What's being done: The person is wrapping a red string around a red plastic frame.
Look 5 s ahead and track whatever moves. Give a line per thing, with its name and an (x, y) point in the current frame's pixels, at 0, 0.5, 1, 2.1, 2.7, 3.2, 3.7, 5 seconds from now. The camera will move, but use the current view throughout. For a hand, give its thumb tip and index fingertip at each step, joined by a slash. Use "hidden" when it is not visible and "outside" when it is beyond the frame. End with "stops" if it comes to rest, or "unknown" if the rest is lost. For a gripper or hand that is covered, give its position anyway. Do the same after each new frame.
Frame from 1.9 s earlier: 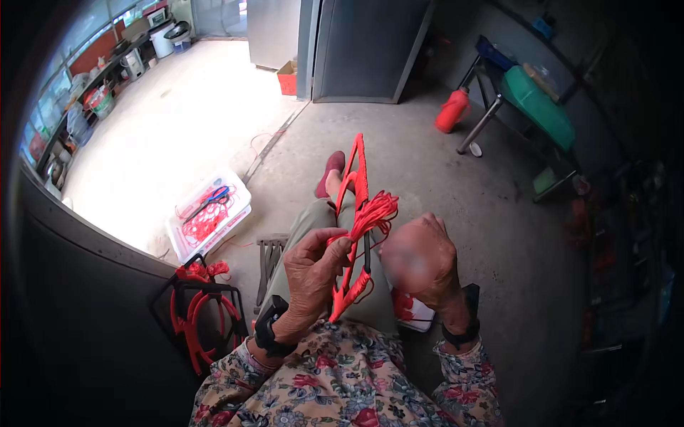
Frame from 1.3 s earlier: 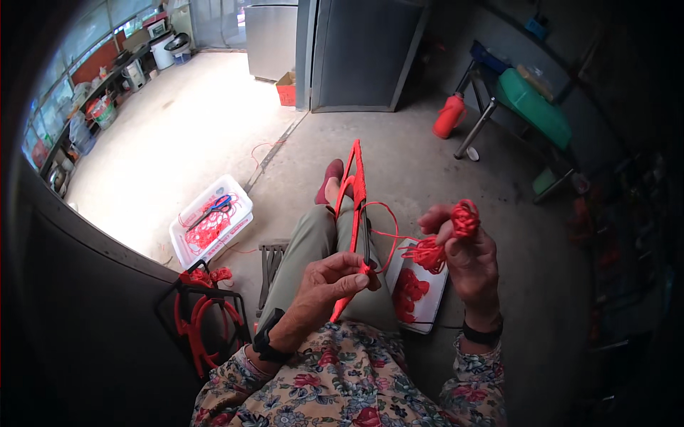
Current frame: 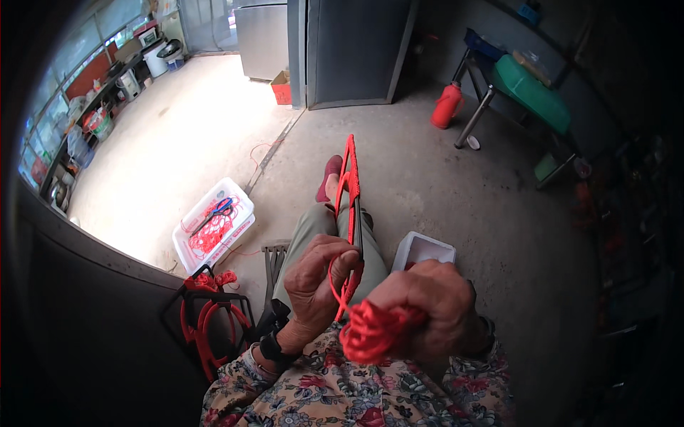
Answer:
bundle of red string: (374, 329) (374, 249) (352, 242) (426, 363) (378, 219) (358, 215) (442, 227) (441, 259)
left hand: (358, 255)/(354, 248) (355, 246)/(356, 241) (340, 242)/(338, 237) (385, 281)/(379, 263) (360, 229)/(357, 217) (361, 250)/(363, 246) (370, 268)/(378, 263) (360, 233)/(364, 241)
right hand: (362, 353)/(373, 316) (373, 253)/(378, 247) (361, 254)/(364, 234) (413, 380)/(420, 362) (376, 225)/(377, 207) (379, 259)/(377, 242) (459, 232)/(449, 215) (440, 269)/(437, 254)

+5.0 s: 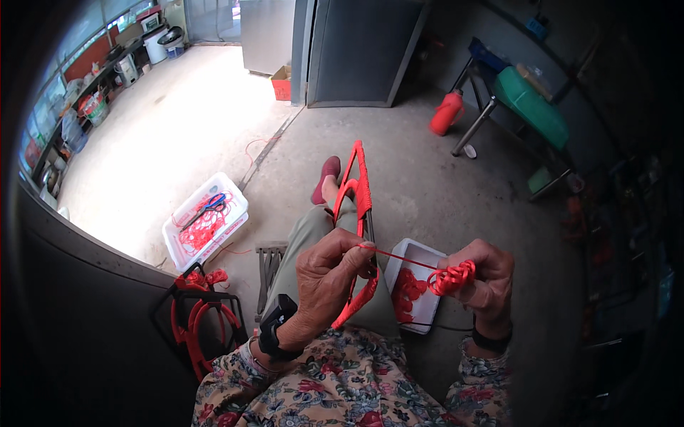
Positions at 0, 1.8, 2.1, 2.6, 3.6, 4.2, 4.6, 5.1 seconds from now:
red string-wrapped plastic frame: (361, 225) (361, 233) (359, 237) (372, 244) (363, 243) (363, 242) (366, 248) (356, 243)
bundle of red string: (452, 278) (340, 333) (410, 283) (504, 225) (376, 286) (356, 263) (486, 246) (463, 311)
left hand: (369, 247)/(373, 254) (369, 291)/(364, 275) (352, 274)/(354, 268) (360, 283)/(369, 266) (354, 262)/(355, 267) (338, 255)/(342, 257) (340, 261)/(347, 260) (356, 273)/(378, 273)
right hand: (451, 288)/(447, 272) (329, 354)/(333, 323) (390, 308)/(399, 278) (523, 249)/(473, 226) (391, 287)/(392, 278) (375, 265)/(376, 244) (480, 258)/(456, 262) (471, 319)/(476, 311)

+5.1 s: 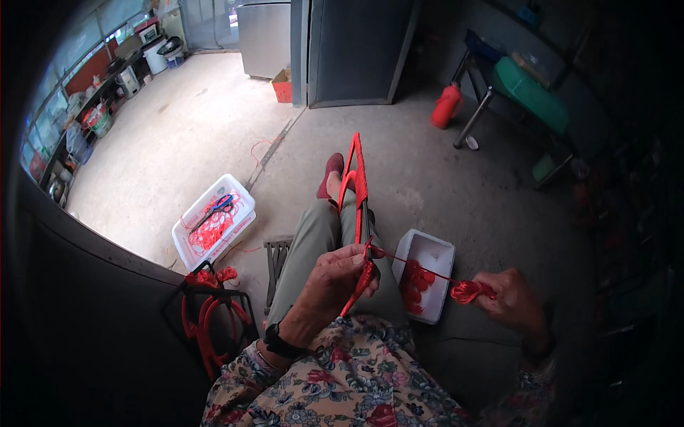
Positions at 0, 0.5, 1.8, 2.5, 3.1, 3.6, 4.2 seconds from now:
red string-wrapped plastic frame: (360, 222) (362, 218) (363, 210) (363, 217) (368, 217) (372, 218) (375, 230)
bundle of red string: (470, 290) (581, 367) (372, 245) (456, 225) (496, 297) (555, 378) (547, 234)
left hand: (361, 251)/(382, 252) (380, 272)/(385, 261) (367, 244)/(368, 248) (346, 225)/(358, 229) (380, 262)/(390, 261) (393, 279)/(392, 265) (427, 290)/(432, 277)
right hand: (478, 298)/(483, 290) (529, 389)/(536, 375) (382, 252)/(389, 243) (446, 229)/(438, 214) (491, 300)/(493, 292) (507, 379)/(521, 370) (535, 233)/(541, 249)

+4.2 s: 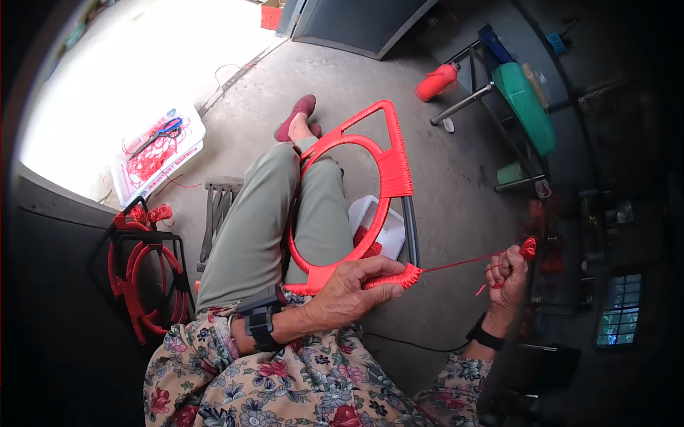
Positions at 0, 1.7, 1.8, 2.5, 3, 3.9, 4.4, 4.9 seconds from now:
red string-wrapped plastic frame: (347, 203) (368, 186) (372, 188) (363, 193) (363, 198) (359, 197) (348, 198) (353, 191)
bundle of red string: (524, 254) (384, 223) (382, 223) (364, 214) (559, 287) (250, 374) (417, 255) (330, 238)
left hand: (398, 289)/(404, 273) (369, 226)/(371, 203) (381, 229)/(381, 205) (363, 239)/(363, 244) (370, 277)/(372, 262) (365, 273)/(350, 222) (321, 232)/(327, 243) (324, 223)/(327, 228)
right hand: (512, 249)/(513, 266) (399, 237)/(405, 218) (392, 237)/(399, 216) (373, 253)/(379, 233) (559, 308)/(540, 295) (275, 390)/(275, 367) (412, 275)/(428, 249) (345, 244)/(352, 237)

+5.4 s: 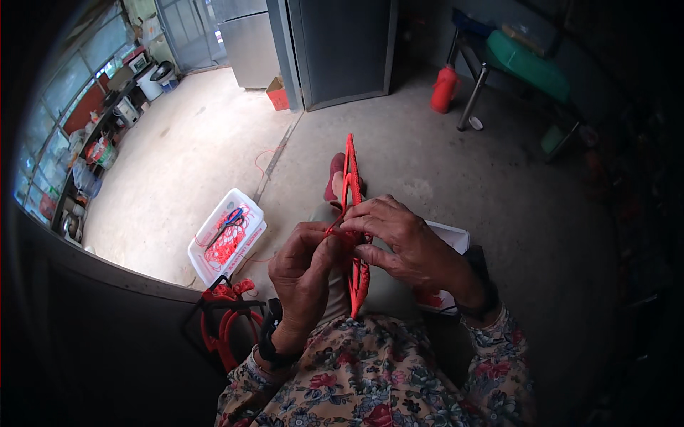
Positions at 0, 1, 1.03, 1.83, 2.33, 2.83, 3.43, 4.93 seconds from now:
bundle of red string: (347, 239) (510, 274) (508, 278) (427, 247) (395, 253) (394, 286) (383, 214) (413, 209)
left hand: (333, 240)/(337, 242) (364, 245)/(385, 259) (364, 247)/(383, 260) (372, 286)/(379, 275) (369, 302)/(364, 277) (374, 297)/(355, 269) (339, 267)/(339, 253) (376, 273)/(384, 266)
right hand: (361, 249)/(351, 223) (521, 286)/(502, 284) (522, 291)/(504, 288) (419, 270)/(413, 250) (375, 274)/(371, 261) (381, 305)/(385, 301) (385, 235)/(390, 214) (422, 213)/(411, 202)

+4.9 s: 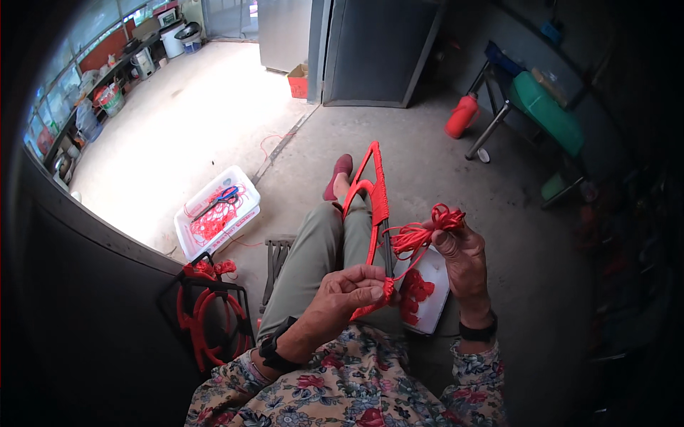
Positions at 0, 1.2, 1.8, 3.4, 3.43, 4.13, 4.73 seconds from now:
bundle of red string: (430, 230) (365, 326) (494, 165) (485, 211) (502, 214) (420, 258) (445, 283)
left hand: (381, 284)/(386, 279) (387, 300)/(382, 283) (357, 249)/(360, 254) (354, 245)/(362, 248) (351, 246)/(361, 251) (379, 262)/(390, 271) (394, 294)/(398, 273)
right hand: (438, 236)/(428, 223) (363, 342)/(359, 318) (506, 154)/(471, 152) (499, 223)/(475, 230) (513, 227)/(491, 234) (422, 277)/(409, 266) (441, 304)/(435, 307)

